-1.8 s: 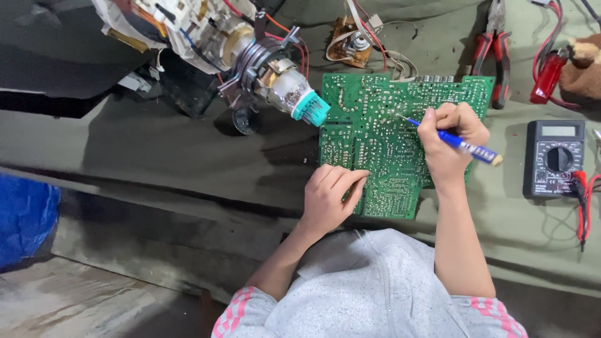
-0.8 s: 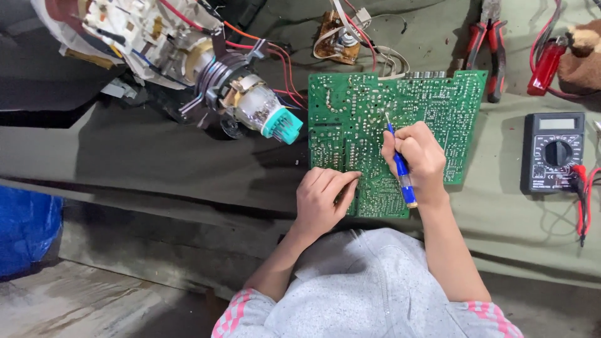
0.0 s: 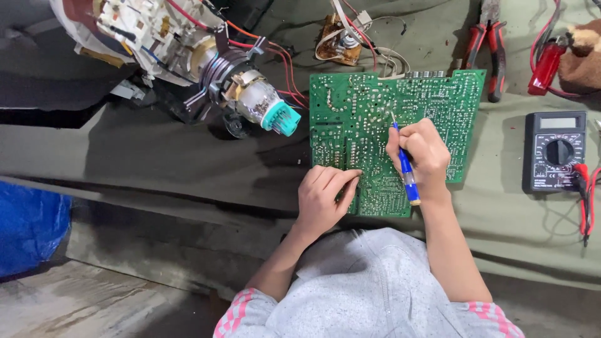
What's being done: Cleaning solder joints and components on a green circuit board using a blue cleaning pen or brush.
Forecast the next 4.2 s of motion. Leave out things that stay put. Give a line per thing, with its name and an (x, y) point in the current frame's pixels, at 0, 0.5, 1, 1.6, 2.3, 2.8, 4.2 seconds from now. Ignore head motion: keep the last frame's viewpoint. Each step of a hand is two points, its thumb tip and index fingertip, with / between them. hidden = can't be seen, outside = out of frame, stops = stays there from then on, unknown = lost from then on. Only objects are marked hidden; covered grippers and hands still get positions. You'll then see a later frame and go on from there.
blue tester screwdriver: (406, 163) (403, 165) (439, 136) (442, 139) (441, 139) (442, 141) (397, 161)
right hand: (394, 130)/(402, 150) (387, 133)/(398, 150) (404, 105)/(420, 125) (419, 107)/(440, 132) (419, 107)/(438, 133) (423, 106)/(440, 134) (391, 128)/(396, 149)

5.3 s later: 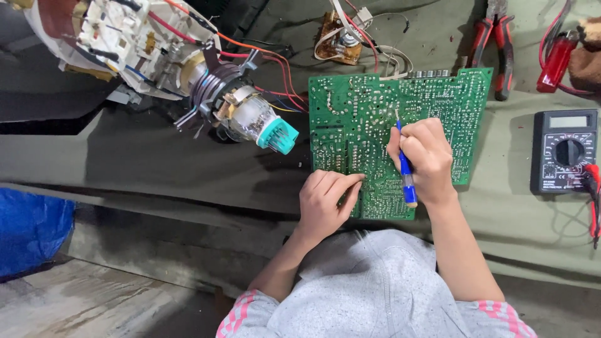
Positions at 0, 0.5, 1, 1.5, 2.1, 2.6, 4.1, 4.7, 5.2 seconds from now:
blue tester screwdriver: (405, 163) (406, 163) (404, 166) (405, 164) (514, 146) (509, 186) (410, 184) (402, 185) (400, 179)
green circuit board: (393, 141) (393, 141) (393, 141) (393, 141) (392, 141) (388, 165) (391, 157) stops
left hand: (358, 182)/(362, 177) (358, 182)/(363, 176) (357, 182)/(361, 177) (357, 182)/(362, 176) (329, 167)/(304, 139) (327, 192)/(305, 159) (350, 179)/(313, 145) stops
right hand: (396, 129)/(402, 151) (397, 129)/(403, 152) (399, 131)/(403, 154) (398, 132)/(405, 155) (520, 102)/(506, 107) (517, 146)/(496, 148) (396, 142)/(402, 166) (397, 143)/(400, 167) (390, 141)/(397, 163)

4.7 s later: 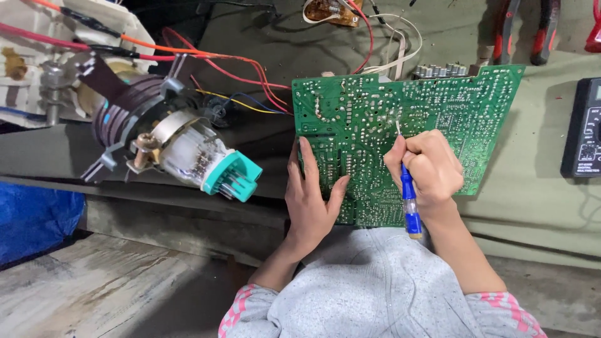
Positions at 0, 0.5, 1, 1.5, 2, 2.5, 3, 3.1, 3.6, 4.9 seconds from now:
blue tester screwdriver: (408, 186) (405, 180) (403, 182) (401, 183) (400, 178) (397, 179) (474, 163) (461, 163) (458, 161) (441, 167)
right hand: (402, 136)/(405, 163) (394, 134)/(402, 160) (396, 136)/(401, 163) (397, 137)/(401, 163) (395, 134)/(401, 161) (391, 134)/(397, 161) (426, 116)/(452, 149) (431, 114)/(447, 154) (434, 113)/(448, 153) (406, 124)/(431, 141)

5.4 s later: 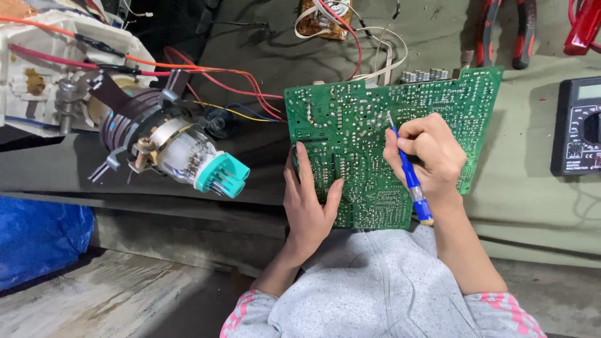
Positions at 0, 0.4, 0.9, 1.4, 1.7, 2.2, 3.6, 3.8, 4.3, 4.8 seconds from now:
blue tester screwdriver: (410, 174) (411, 177) (411, 173) (411, 168) (413, 170) (411, 168) (400, 175) (398, 173) (403, 167) (403, 170)
right hand: (393, 129)/(400, 150) (393, 129)/(400, 151) (396, 125)/(402, 148) (397, 123)/(403, 146) (397, 124)/(403, 146) (396, 123)/(403, 144) (389, 128)/(395, 146) stops

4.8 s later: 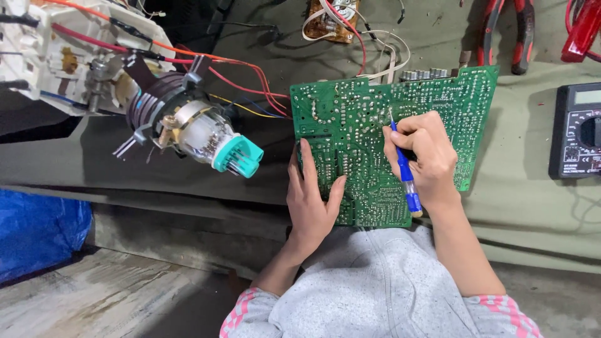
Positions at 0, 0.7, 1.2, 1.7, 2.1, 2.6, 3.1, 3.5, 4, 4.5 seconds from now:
blue tester screwdriver: (405, 167) (405, 167) (407, 167) (474, 120) (466, 99) (458, 118) (460, 119) (459, 127) (503, 141) (462, 170)
green circuit board: (388, 145) (388, 144) (388, 144) (387, 149) (382, 152) (376, 156) (376, 158) (380, 154) (389, 148) (391, 140)
left hand: (343, 175)/(302, 141) (344, 175)/(302, 141) (344, 175)/(302, 141) (342, 178)/(303, 146) (338, 181)/(298, 149) (333, 182)/(293, 145) (334, 183)/(294, 148) (337, 180)/(297, 145) (340, 175)/(303, 146) (347, 182)/(320, 158)
right hand: (391, 124)/(396, 139) (392, 125)/(397, 140) (391, 123)/(396, 140) (411, 110)/(422, 103) (404, 80)/(430, 107) (403, 82)/(422, 106) (411, 84)/(425, 110) (412, 89)/(424, 115) (445, 91)/(467, 118) (445, 135)/(450, 150)

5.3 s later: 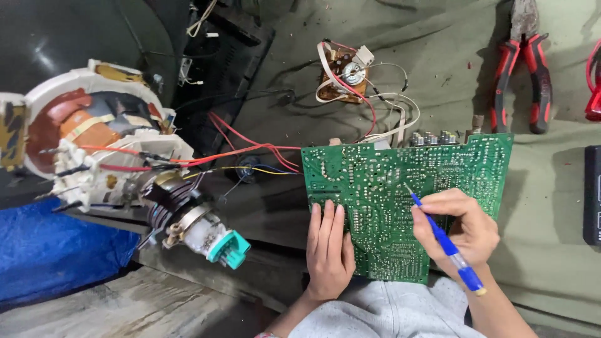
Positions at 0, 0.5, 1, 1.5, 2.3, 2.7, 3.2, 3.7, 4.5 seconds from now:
blue tester screwdriver: (445, 242) (405, 236) (406, 227) (408, 226) (407, 220) (408, 222) (418, 224) (413, 222) (412, 221)
right hand: (414, 207)/(426, 209) (397, 198)/(406, 215) (389, 197)/(402, 209) (393, 193)/(403, 205) (390, 194)/(399, 196) (392, 191)/(404, 203) (398, 194)/(406, 199) (399, 193)/(405, 202) (404, 194)/(409, 203)

